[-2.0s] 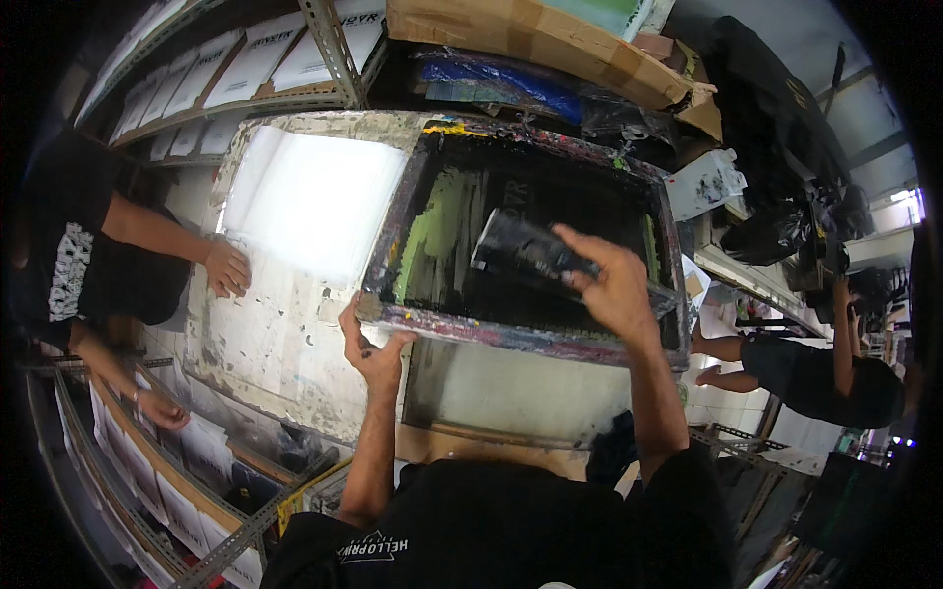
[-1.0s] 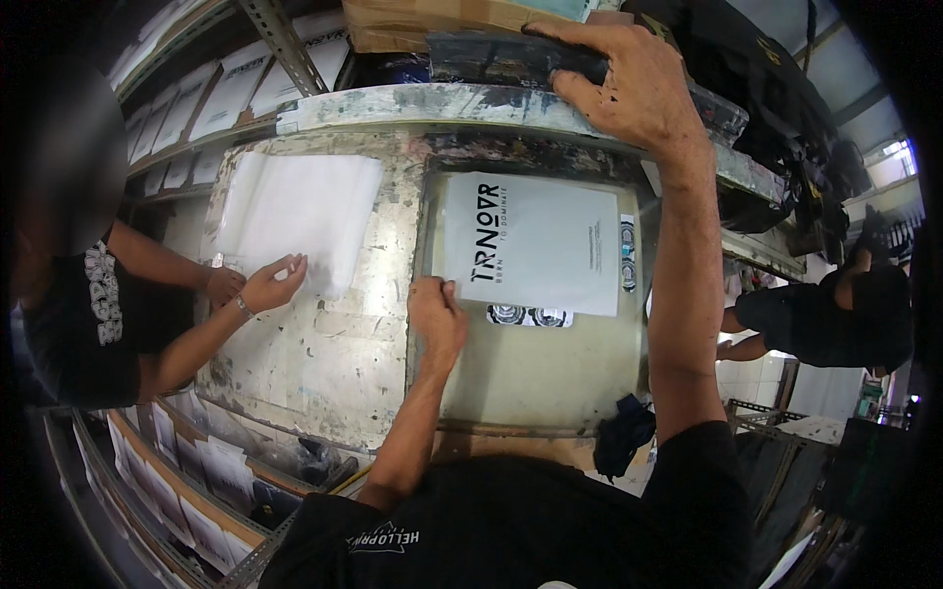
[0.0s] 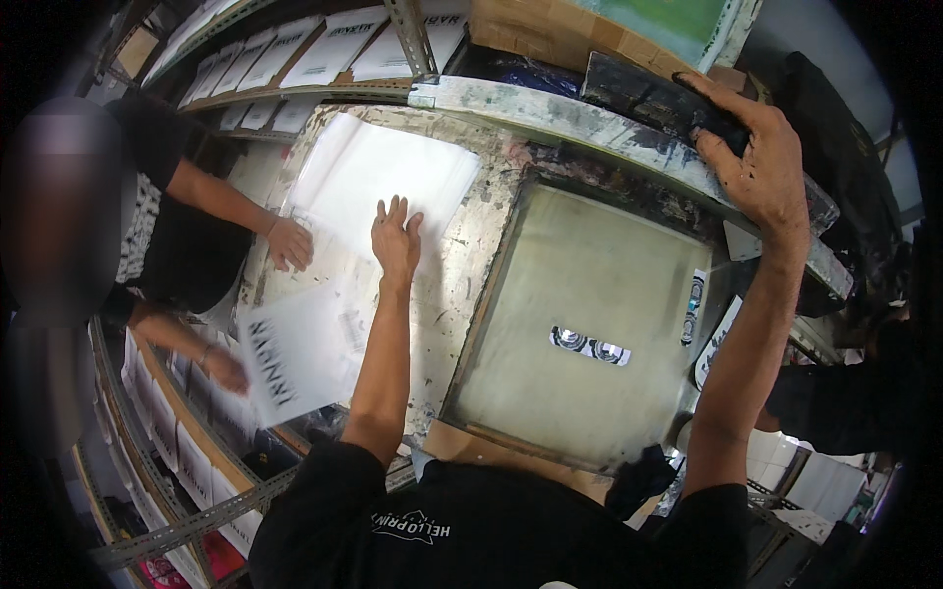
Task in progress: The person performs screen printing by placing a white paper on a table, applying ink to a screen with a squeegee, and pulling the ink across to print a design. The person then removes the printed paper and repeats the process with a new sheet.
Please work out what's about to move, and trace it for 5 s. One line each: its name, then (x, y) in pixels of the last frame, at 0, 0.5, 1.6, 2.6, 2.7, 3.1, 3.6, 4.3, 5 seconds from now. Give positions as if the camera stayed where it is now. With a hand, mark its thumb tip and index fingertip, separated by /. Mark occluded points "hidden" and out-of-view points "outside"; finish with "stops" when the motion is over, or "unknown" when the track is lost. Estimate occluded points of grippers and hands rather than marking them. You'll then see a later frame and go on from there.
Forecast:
paint-stained screen printing frame: (626, 147) (619, 143) (630, 142) (590, 266) (590, 266) (583, 262) (583, 262) (614, 231) (653, 153)
black ink squeegee: (707, 121) (706, 123) (711, 123) (609, 341) (608, 341) (625, 234) (633, 193) (676, 257) (719, 139)
white sheet: (386, 188) (435, 203) (611, 274) hidden hidden hidden hidden (601, 316) (614, 277)
left hand: (414, 219)/(403, 204) (469, 245)/(467, 235) (626, 333)/(644, 307) (475, 344)/(439, 297) (476, 345)/(439, 299) (475, 353)/(438, 308) (471, 351)/(439, 309) (466, 268)/(430, 245) (526, 295)/(521, 296)
right hand: (701, 134)/(689, 80) (699, 130)/(689, 78) (701, 129)/(691, 75) (592, 344)/(588, 303) (589, 347)/(586, 305) (614, 253)/(611, 202) (622, 200)/(609, 172) (642, 292)/(663, 224) (681, 151)/(701, 103)

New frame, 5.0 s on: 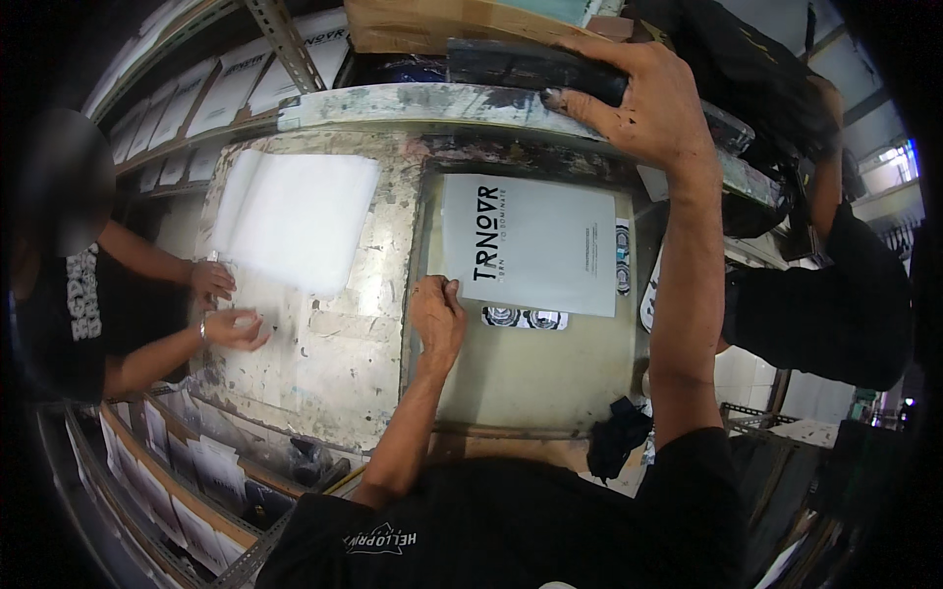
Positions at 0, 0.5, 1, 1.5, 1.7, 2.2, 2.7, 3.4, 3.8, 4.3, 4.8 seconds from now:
paint-stained screen printing frame: (530, 112) (494, 116) (491, 115) (499, 111) (514, 114) (526, 110) (521, 114) (502, 240) (499, 239) (499, 239) (507, 232)
black ink squeegee: (592, 80) (586, 82) (582, 79) (582, 72) (590, 76) (593, 77) (590, 81) (542, 305) (535, 236) (535, 154) (546, 301)
white sheet: (530, 244) (368, 297) (235, 432) (235, 432) hidden hidden hidden hidden hidden hidden hidden
white sheet: (295, 218) (295, 218) (295, 218) (364, 237) (441, 237) (529, 236) (527, 243) hidden hidden hidden hidden
left hand: (451, 285)/(446, 286) (283, 359)/(276, 356) (319, 255)/(311, 246) (418, 275)/(412, 251) (488, 283)/(491, 253) (572, 299)/(582, 270) (576, 313)/(583, 286) (413, 345)/(366, 308) (419, 352)/(370, 319) (418, 350)/(371, 319) (399, 341)/(353, 309)
right hand: (553, 101)/(568, 50) (567, 108)/(566, 51) (565, 104)/(563, 50) (564, 104)/(570, 49) (558, 104)/(572, 48) (553, 97)/(573, 46) (560, 107)/(570, 53) (522, 306)/(510, 276) (528, 254)/(514, 209) (526, 159)/(511, 133) (536, 312)/(511, 281)

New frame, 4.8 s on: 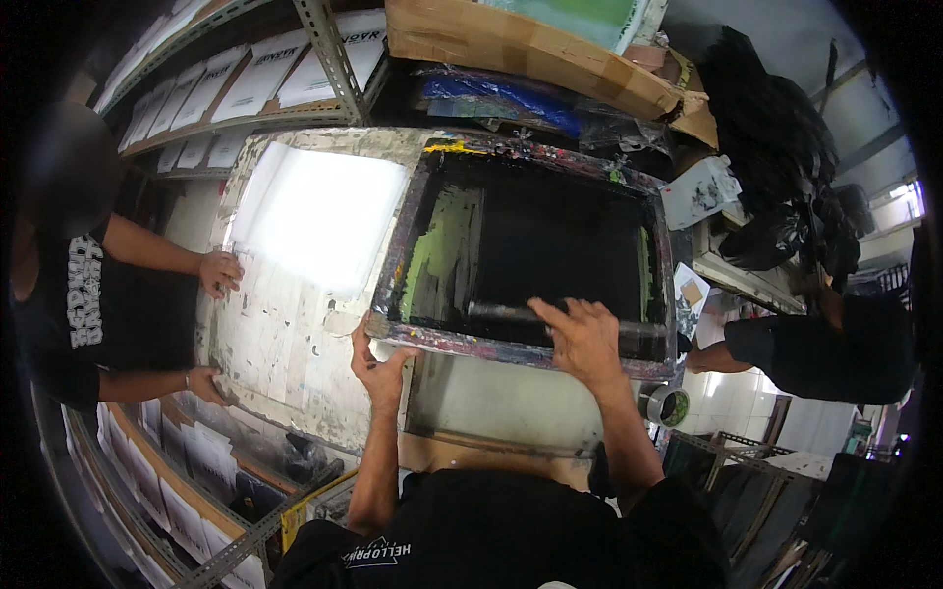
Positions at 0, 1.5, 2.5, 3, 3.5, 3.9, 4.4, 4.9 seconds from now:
paint-stained screen printing frame: (530, 250) (530, 128) (542, 131) (559, 136) (561, 136) (532, 219) (524, 257) (524, 257)
black ink squeegee: (566, 321) (629, 117) (635, 111) (635, 114) (636, 114) (599, 237) (552, 326) (560, 185)
white sheet: hidden (351, 283) (108, 441) hidden hidden hidden hidden hidden
white sheet: (318, 215) (318, 215) (408, 242) (541, 248) (547, 262) (540, 303) hidden hidden
left hand: (415, 348)/(372, 312) (268, 332)/(264, 332) (442, 284)/(435, 258) (573, 303)/(582, 273) (577, 326)/(588, 296) (420, 277)/(356, 241) (429, 354)/(384, 319) (431, 360)/(385, 323)
right hand: (554, 331)/(534, 299) (610, 139)/(615, 84) (608, 134)/(621, 79) (600, 136)/(610, 82) (600, 137)/(608, 83) (589, 264)/(583, 205) (539, 343)/(527, 298) (551, 196)/(542, 157)

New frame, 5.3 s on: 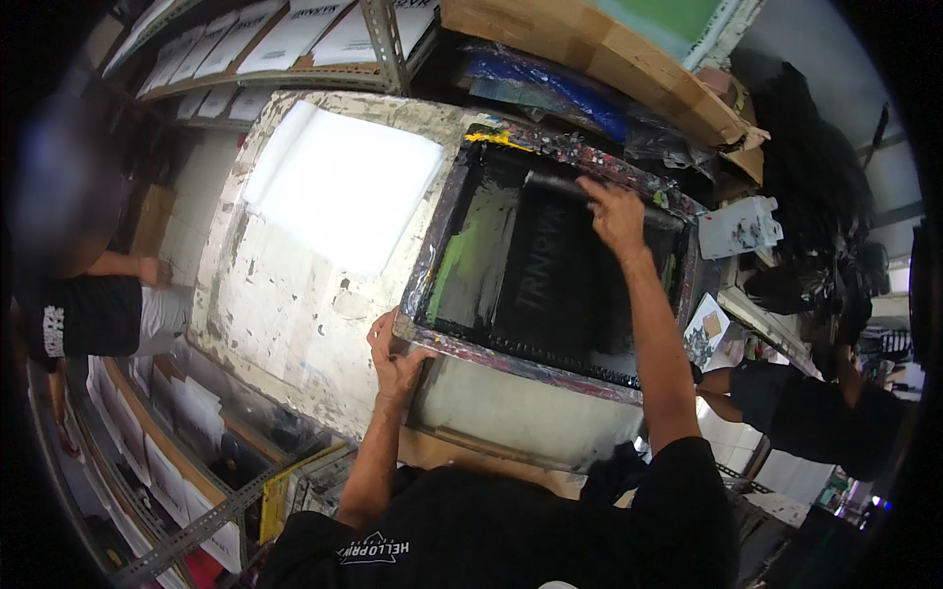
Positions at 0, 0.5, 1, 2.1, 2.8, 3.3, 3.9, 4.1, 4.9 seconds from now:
paint-stained screen printing frame: (551, 262) (573, 256) (631, 158) (623, 147) (598, 138) (604, 143) (619, 151) stops
black ink squeegee: (604, 197) (603, 351) (717, 156) (720, 148) (714, 144) (719, 153) (716, 150) (715, 153) (710, 155)
white sheet: hidden hidden (580, 276) (510, 264) (211, 348) (211, 348) hidden hidden hidden
white sheet: (345, 186) (345, 186) (345, 186) (345, 186) (345, 186) (345, 186) (490, 268) (562, 261) (600, 282)
left hand: (442, 351)/(400, 311) (423, 321)/(377, 279) (488, 301)/(475, 298) (393, 282)/(389, 286) (353, 235)/(344, 219) (361, 228)/(357, 223) (508, 298)/(513, 267) (573, 305)/(586, 276) (607, 334)/(621, 302)
right hand: (594, 207)/(582, 180) (572, 372)/(579, 326) (678, 170)/(702, 116) (689, 162)/(706, 107) (688, 170)/(704, 113) (687, 169)/(704, 116) (686, 165)/(707, 114) (679, 166)/(699, 116) (676, 174)/(691, 122)

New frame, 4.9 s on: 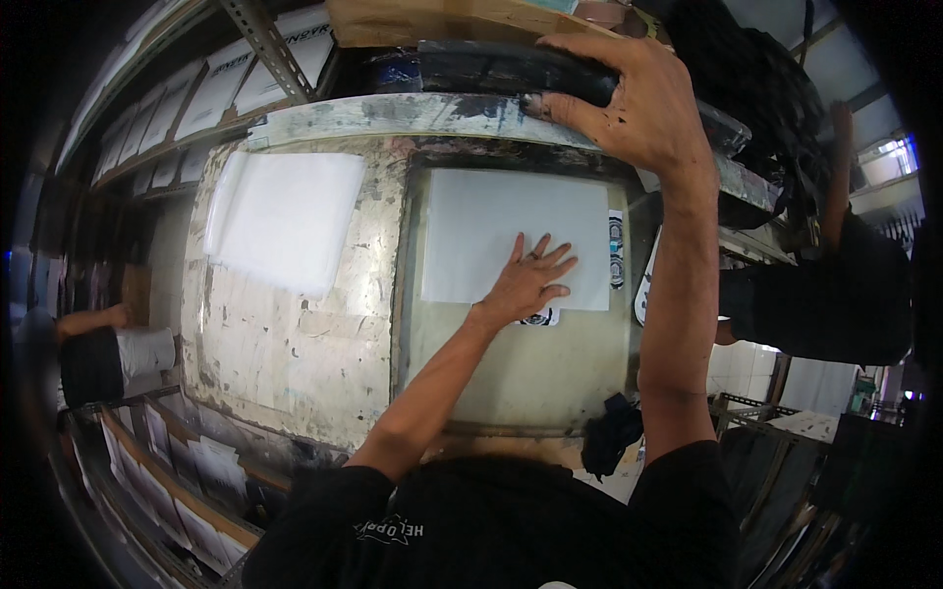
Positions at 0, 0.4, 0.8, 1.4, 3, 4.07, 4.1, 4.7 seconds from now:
paint-stained screen printing frame: (508, 115) (489, 222) (494, 235) (494, 235) (511, 116) (515, 75) (511, 75) (520, 75)
black ink squeegee: (582, 80) (544, 275) (529, 302) (523, 146) (591, 83) (597, 19) (592, 15) (597, 11)
white sheet: (516, 239) hidden hidden hidden (518, 244) (213, 364) stops
left hand: (565, 292)/(571, 257) (383, 307)/(336, 274) (413, 343)/(361, 315) (416, 351)/(361, 320) (440, 287)/(433, 291) (303, 268)/(289, 255) (310, 260)/(296, 246) (332, 242)/(333, 238)
right hand: (549, 109)/(554, 55) (537, 287)/(520, 245) (521, 320)/(502, 275) (515, 157)/(500, 120) (547, 115)/(561, 52) (556, 37)/outside (551, 33)/outside (553, 25)/outside

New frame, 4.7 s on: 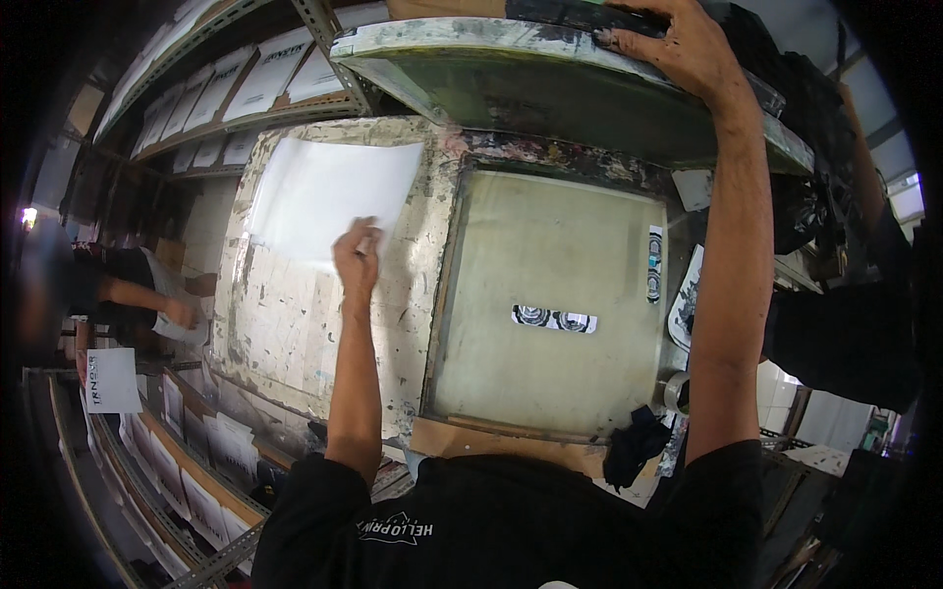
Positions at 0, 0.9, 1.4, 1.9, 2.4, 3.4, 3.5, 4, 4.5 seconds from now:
paint-stained screen printing frame: (572, 85) (577, 90) (575, 93) (567, 128) (549, 191) (537, 234) stops
black ink squeegee: (645, 29) (646, 41) (645, 42) (637, 105) (616, 191) (569, 309) (568, 308) (573, 171) (579, 184)
white sheet: (336, 200) (558, 243) (559, 248) (559, 249) (555, 276) hidden hidden hidden hidden
left hand: (377, 235)/(378, 231) (592, 294)/(601, 267) (597, 304)/(605, 276) (483, 237)/(435, 196) (523, 338)/(520, 298) (444, 336)/(395, 298) (441, 337)/(398, 302) (442, 345)/(400, 308) (438, 341)/(395, 309)
right hand: (606, 41)/(625, 9) (598, 39)/(616, 9) (599, 49)/(615, 20) (596, 120)/(609, 69) (591, 222)/(600, 157) (553, 315)/(544, 278) (558, 323)/(543, 281) (562, 186)/(551, 141) (566, 188)/(548, 163)

